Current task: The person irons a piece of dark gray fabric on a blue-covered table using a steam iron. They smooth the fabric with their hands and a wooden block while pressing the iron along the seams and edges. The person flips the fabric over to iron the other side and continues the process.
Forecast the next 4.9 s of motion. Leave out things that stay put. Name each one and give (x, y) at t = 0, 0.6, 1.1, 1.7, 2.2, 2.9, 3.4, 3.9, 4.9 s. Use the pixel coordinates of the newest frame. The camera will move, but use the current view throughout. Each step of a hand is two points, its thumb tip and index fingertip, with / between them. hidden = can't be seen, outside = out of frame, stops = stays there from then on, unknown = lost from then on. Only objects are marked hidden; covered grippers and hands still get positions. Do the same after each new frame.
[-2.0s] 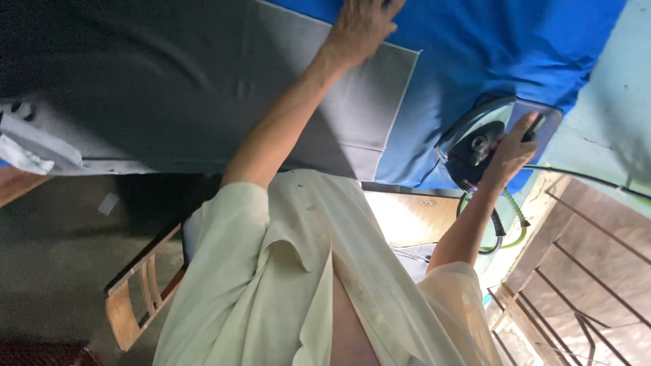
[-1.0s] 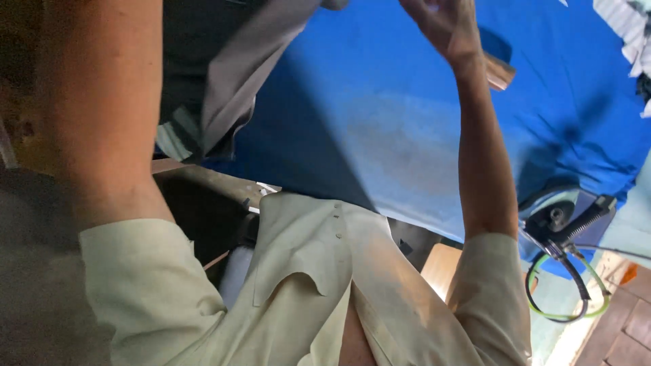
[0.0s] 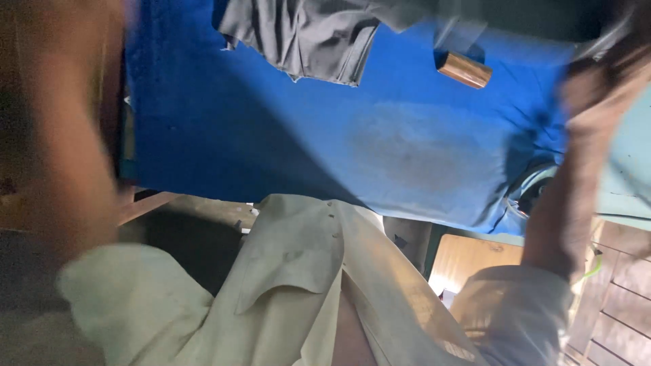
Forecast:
dark gray fabric: (310, 36) (360, 115) (353, 121) stops
steam iron: (531, 193) (531, 193) (531, 193) (540, 189) (369, 156) (291, 131) (288, 133) (290, 149) (293, 159)
left hand: (188, 60)/(211, 40) (297, 149)/(298, 134) (283, 144)/(273, 125) (279, 157)/(269, 143) (286, 159)/(277, 141) (242, 150)/(238, 136) stops
right hand: (558, 137)/(637, 13) (412, 156)/(418, 140) (474, 154)/(489, 146) (571, 168)/(555, 187) (363, 156)/(381, 166) (273, 127)/(297, 143) (267, 133)/(292, 147) (268, 161)/(296, 166) (269, 169)/(299, 174)

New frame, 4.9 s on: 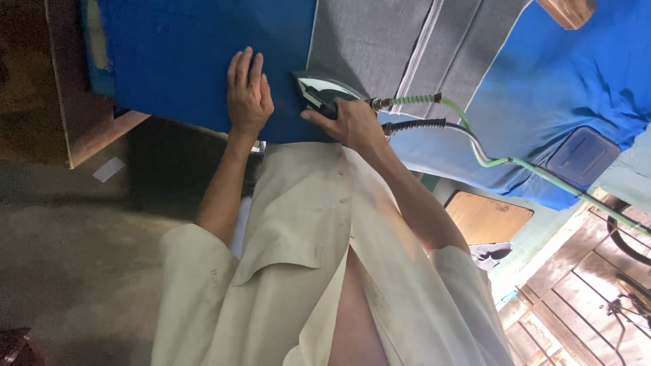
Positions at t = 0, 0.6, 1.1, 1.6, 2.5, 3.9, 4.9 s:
dark gray fabric: (407, 51) (407, 51) (407, 51) (407, 51) (423, 65) (456, 68) (475, 75)
steam iron: (331, 97) (333, 83) (346, 114) (498, 158) (567, 162) stops
left hand: (263, 74)/(260, 54) (264, 72)/(267, 55) (287, 76)/(299, 61) (323, 104)/(331, 80) (326, 84)/(326, 76) (416, 112)/(426, 90) (452, 122)/(469, 107)
right hand: (305, 112)/(339, 120) (305, 93)/(333, 108) (323, 129)/(355, 138) (510, 141)/(500, 162) (587, 159)/(597, 159) (477, 111)/(483, 114) (603, 129)/(611, 132)

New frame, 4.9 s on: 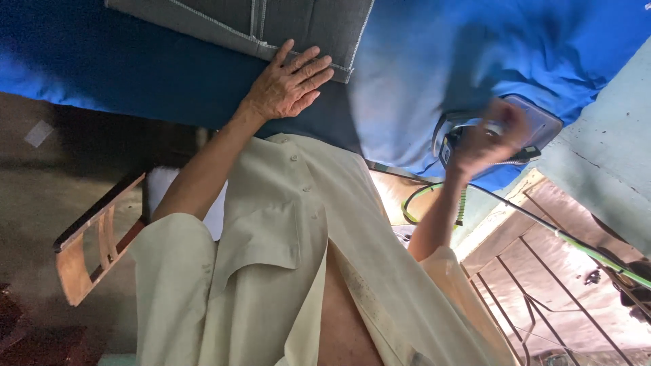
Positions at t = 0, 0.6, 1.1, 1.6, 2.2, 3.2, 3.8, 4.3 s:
steam iron: (470, 142) (476, 141) (375, 103) (365, 105) (384, 94) (347, 99) (323, 93) (323, 95)
left hand: (319, 91)/(334, 71) (320, 90)/(334, 70) (316, 91)/(331, 70) (315, 91)/(331, 71) (317, 89)/(332, 72) (262, 83)/(270, 57) (250, 79)/(259, 56) (237, 80)/(247, 57)
right hand: (493, 103)/(502, 108) (546, 135)/(520, 139) (364, 115)/(384, 108) (346, 120)/(362, 115) (373, 110)/(388, 104) (327, 117)/(342, 111) (301, 113)/(316, 107) (298, 114)/(312, 105)

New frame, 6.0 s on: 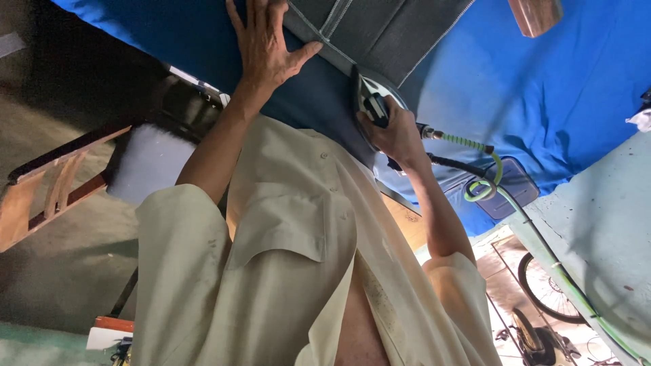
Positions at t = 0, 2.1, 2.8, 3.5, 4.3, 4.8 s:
steam iron: (377, 105) (356, 82) (397, 112) (413, 115) (437, 128) (439, 137)
wooden block: (535, 15) hidden (362, 62) (366, 54) (382, 93) outside
right hand: (360, 114)/(370, 109) (327, 96)/(344, 77) (379, 123)/(395, 129) (405, 125)/(420, 134) (457, 116)/(460, 119) (313, 101)/(325, 81)

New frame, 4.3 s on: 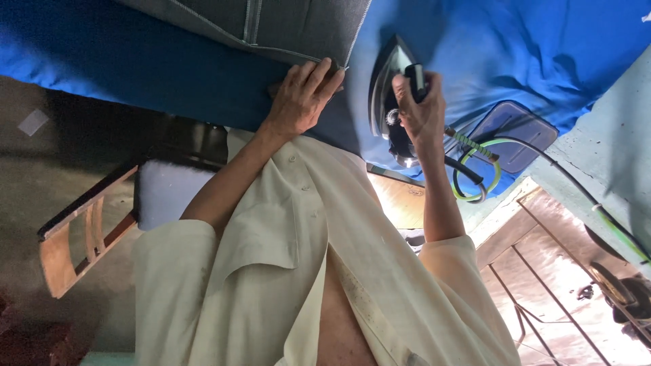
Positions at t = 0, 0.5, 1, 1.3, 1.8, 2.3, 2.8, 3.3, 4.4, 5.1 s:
dark gray fabric: (264, 24) (264, 24) (214, 2) outside outside stops
steam iron: (400, 97) (405, 106) (405, 106) (405, 106) (398, 99) (394, 97) (394, 97) (401, 96) (257, 87) (224, 63)
wooden block: (303, 81) (145, 29) outside stops
left hand: (337, 88)/(343, 72) outside/(207, 1) outside (218, 63)/(230, 44) (215, 51)/(227, 39) (226, 52)/(233, 42) (229, 54)/(239, 45) (226, 54)/(238, 44) (186, 53)/(194, 28) (150, 44)/(138, 10)
right hand: (397, 82)/(414, 82) (259, 107)/(263, 83) (238, 66)/(240, 45) (258, 57)/(246, 46) (401, 91)/(428, 100) (263, 75)/(266, 54) (289, 70)/(289, 55) (398, 88)/(417, 94) (222, 96)/(254, 97) (186, 82)/(223, 75)

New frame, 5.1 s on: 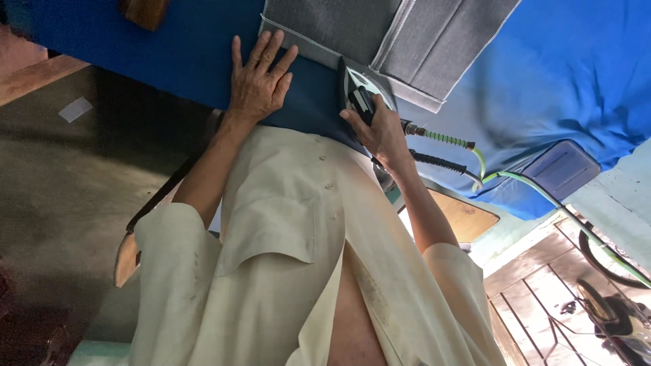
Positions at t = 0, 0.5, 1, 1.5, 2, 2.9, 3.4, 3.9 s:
steam iron: (365, 98) (369, 107) (373, 122) (373, 122) (364, 103) (335, 90) (328, 84) (324, 83)
left hand: (292, 73)/(296, 46) (293, 66)/(298, 43) (292, 71)/(297, 47) (286, 66)/(288, 40) (260, 55)/(265, 32) (260, 62)/(265, 34) (260, 58)/(263, 31) (267, 38)/(256, 28)
right hand: (344, 115)/(363, 108) (350, 123)/(367, 117) (327, 10)/outside unknown

